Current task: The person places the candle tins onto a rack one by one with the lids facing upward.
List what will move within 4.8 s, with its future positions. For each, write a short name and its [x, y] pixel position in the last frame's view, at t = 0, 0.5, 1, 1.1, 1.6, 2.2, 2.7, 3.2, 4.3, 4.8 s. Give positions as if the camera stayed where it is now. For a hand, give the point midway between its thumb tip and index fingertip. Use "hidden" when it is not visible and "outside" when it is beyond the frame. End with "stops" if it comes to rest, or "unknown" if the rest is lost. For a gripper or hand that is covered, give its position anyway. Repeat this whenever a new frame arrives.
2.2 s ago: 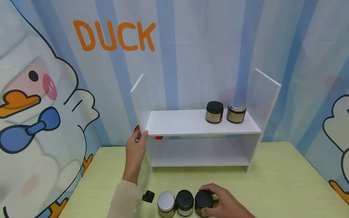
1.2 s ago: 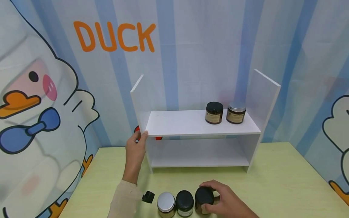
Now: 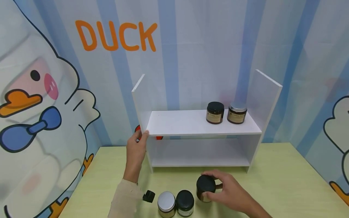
amber candle jar with black lid and tan label: [206, 189] [206, 184] [206, 178] [206, 177] [206, 172] [206, 165] [206, 158] [205, 151] [204, 137] [203, 134]
right hand: [199, 177] [199, 173] [200, 167] [200, 166] [200, 161] [200, 155] [199, 149] [199, 142] [198, 129] [198, 126]

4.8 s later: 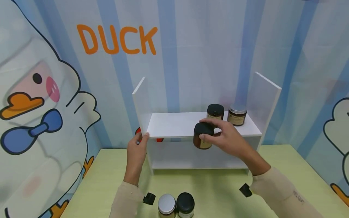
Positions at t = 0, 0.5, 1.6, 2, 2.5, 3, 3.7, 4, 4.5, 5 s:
amber candle jar with black lid and tan label: [203, 136] [203, 133] [199, 128] [198, 127] [197, 125] [196, 124] [194, 122] [193, 122] stops
right hand: [198, 128] [197, 125] [194, 120] [193, 119] [192, 118] [190, 117] [189, 116] [189, 115] [185, 113] [184, 113]

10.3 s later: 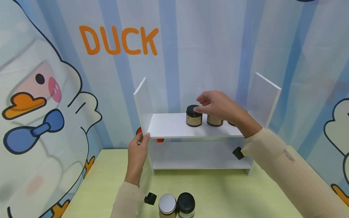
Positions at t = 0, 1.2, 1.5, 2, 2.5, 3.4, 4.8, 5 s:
right hand: [194, 106] [199, 130] [200, 136] [200, 146] [195, 164] [187, 188] [181, 195] [181, 195]

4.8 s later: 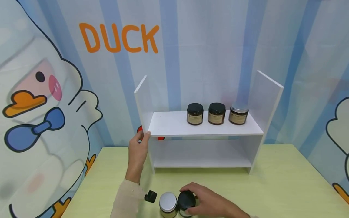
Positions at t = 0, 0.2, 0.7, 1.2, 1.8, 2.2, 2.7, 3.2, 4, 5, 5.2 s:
dark green candle jar with black lid and white label: [187, 204] [187, 204] [187, 204] [187, 204] [189, 203] [190, 203] [191, 203] [190, 203] [191, 202] [193, 199] [193, 198]
right hand: [181, 193] [181, 193] [181, 194] [181, 194] [183, 192] [184, 192] [184, 192] [184, 192] [185, 191] [186, 187] [186, 186]

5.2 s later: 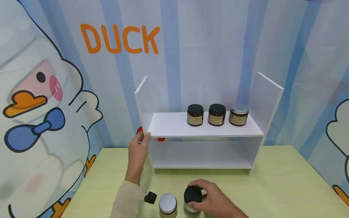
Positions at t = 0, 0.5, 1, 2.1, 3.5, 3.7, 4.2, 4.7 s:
dark green candle jar with black lid and white label: [193, 199] [194, 195] [194, 190] [195, 179] [194, 161] [194, 159] [194, 154] [194, 149]
right hand: [186, 187] [187, 183] [187, 179] [188, 168] [187, 152] [187, 149] [187, 145] [187, 140]

